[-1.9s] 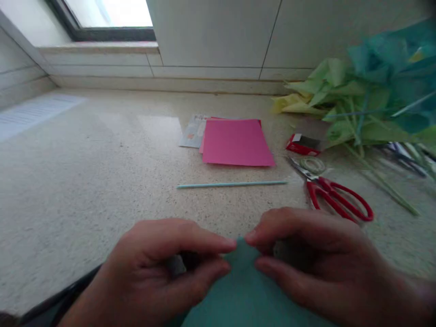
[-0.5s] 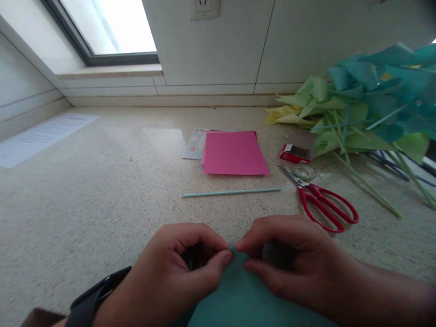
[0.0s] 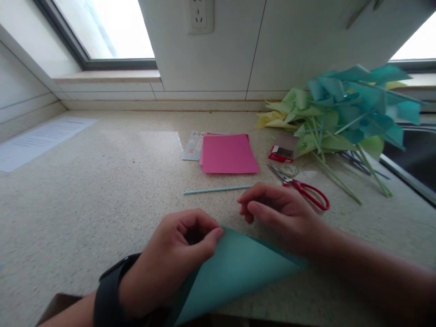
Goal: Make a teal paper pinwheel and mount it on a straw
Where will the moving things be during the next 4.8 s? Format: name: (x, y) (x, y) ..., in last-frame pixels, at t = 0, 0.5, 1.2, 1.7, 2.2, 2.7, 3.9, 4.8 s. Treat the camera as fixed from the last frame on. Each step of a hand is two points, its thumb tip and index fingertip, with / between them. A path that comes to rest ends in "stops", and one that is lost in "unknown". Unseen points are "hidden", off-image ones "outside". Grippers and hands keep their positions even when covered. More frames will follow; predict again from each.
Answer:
teal paper sheet: (232, 271) (224, 259) (237, 294) (241, 298) (242, 307) (241, 309) (245, 311) (242, 295)
left hand: (225, 231)/(221, 241) (212, 221)/(209, 230) (219, 248)/(214, 257) (220, 245)/(213, 255) (219, 247)/(214, 255) (218, 251)/(214, 258) (218, 255)/(211, 264) (212, 245)/(206, 256)
right hand: (244, 206)/(239, 206) (355, 198)/(337, 198) (283, 295)/(269, 270) (290, 285)/(276, 265) (313, 296)/(294, 278) (331, 287)/(321, 290) (363, 291)/(352, 292) (311, 296)/(282, 282)

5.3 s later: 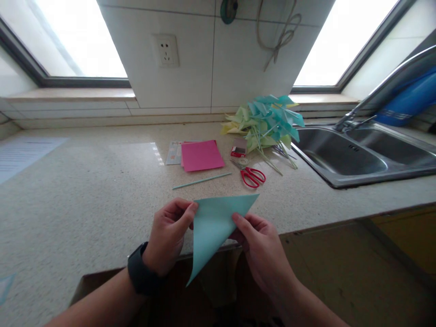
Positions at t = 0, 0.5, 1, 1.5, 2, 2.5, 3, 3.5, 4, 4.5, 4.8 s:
teal paper sheet: (213, 225) (216, 222) (214, 222) (212, 219) (211, 217) (210, 216) (209, 215) (212, 224) (209, 226) (205, 224) (207, 221)
right hand: (233, 212)/(226, 217) (219, 227)/(210, 237) (204, 242)/(199, 256) (195, 256)/(196, 271) (189, 264)/(194, 271) (192, 263)/(196, 276) (192, 269)/(196, 279) (228, 259)/(231, 282) (196, 245)/(208, 211) unknown

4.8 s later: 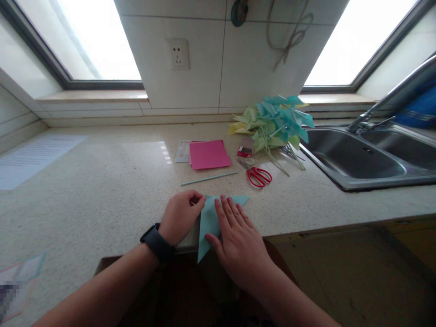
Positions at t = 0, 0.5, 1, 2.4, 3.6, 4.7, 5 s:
teal paper sheet: (213, 217) (212, 212) (213, 211) (218, 205) (218, 213) (249, 263) (254, 275)
left hand: (207, 198)/(207, 203) (204, 194)/(202, 198) (204, 194)/(201, 197) (225, 254)/(217, 224) (202, 265)/(205, 233) (191, 289)/(206, 288) (204, 299)/(210, 305)
right hand: (207, 234)/(215, 202) (207, 270)/(201, 227) (206, 287)/(199, 230) (219, 241)/(211, 216) (259, 245)/(247, 215) (291, 249)/(292, 250) (288, 241)/(287, 245)

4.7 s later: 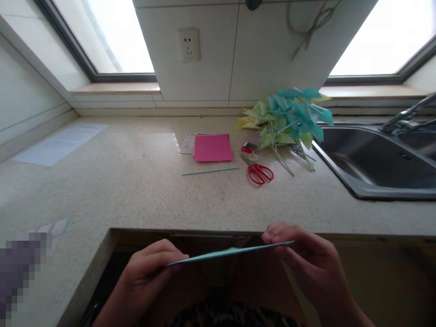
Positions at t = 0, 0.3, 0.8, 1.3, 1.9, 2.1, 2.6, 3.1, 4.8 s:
teal paper sheet: (230, 252) (233, 263) (238, 272) (242, 283) (237, 302) (234, 301) (239, 322) (237, 312) outside
left hand: (177, 265)/(189, 267) (187, 275)/(193, 282) (185, 272)/(191, 284) (200, 281)/(209, 257) (225, 270)/(225, 271) (223, 270)/(221, 267) (212, 273)/(209, 268) (207, 271)/(207, 265) (202, 270)/(198, 266)
right hand: (272, 246)/(273, 246) (270, 237)/(270, 241) (266, 236)/(263, 235) (264, 249)/(267, 266) (244, 279)/(238, 275) (247, 277)/(246, 287) (253, 302)/(255, 316) (252, 301)/(254, 312) (265, 311)/(262, 316)

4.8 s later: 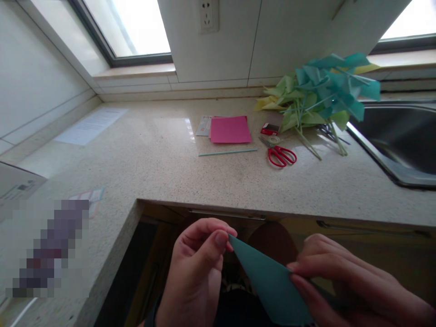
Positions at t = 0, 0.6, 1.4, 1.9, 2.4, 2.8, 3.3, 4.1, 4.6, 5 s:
teal paper sheet: (274, 284) (269, 278) (267, 262) (270, 262) (265, 203) (258, 189) (257, 188) (250, 179) stops
left hand: (229, 231)/(223, 230) (232, 231)/(227, 235) (215, 218)/(207, 220) (223, 222)/(217, 222) (220, 212)/(219, 192) (228, 209)/(231, 188) stops
right hand: (291, 276)/(289, 278) (284, 265)/(288, 277) (283, 242)/(288, 265) (287, 239)/(287, 255) (268, 184)/(282, 200) (253, 171)/(263, 178) (256, 171)/(262, 175) (239, 213)/(226, 191) (254, 214)/(243, 192) (280, 215)/(275, 190)

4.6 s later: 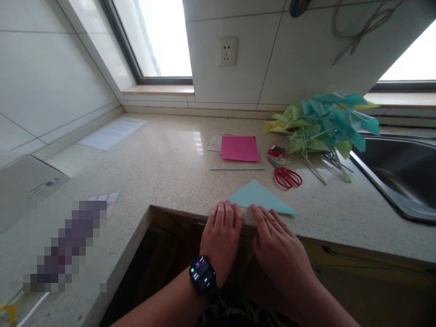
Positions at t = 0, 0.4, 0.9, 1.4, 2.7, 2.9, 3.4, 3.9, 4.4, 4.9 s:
teal paper sheet: (258, 197) (256, 197) (255, 198) (255, 197) (256, 199) (256, 199) (255, 200) (256, 200) (258, 201) (260, 231)
left hand: (234, 224)/(238, 206) (233, 224)/(238, 206) (235, 226)/(237, 204) (264, 235)/(265, 210) (223, 227)/(224, 205) (220, 228)/(224, 206) (220, 228)/(224, 207) (219, 228)/(224, 206) (225, 230)/(225, 208) (223, 239)/(230, 237)
right hand: (260, 232)/(250, 209) (286, 236)/(281, 210) (289, 238)/(287, 213) (288, 240)/(279, 215) (286, 239)/(280, 213) (285, 238)/(279, 213) (282, 237)/(279, 213) (276, 233)/(278, 211) (254, 231)/(253, 208) (275, 241)/(268, 235)

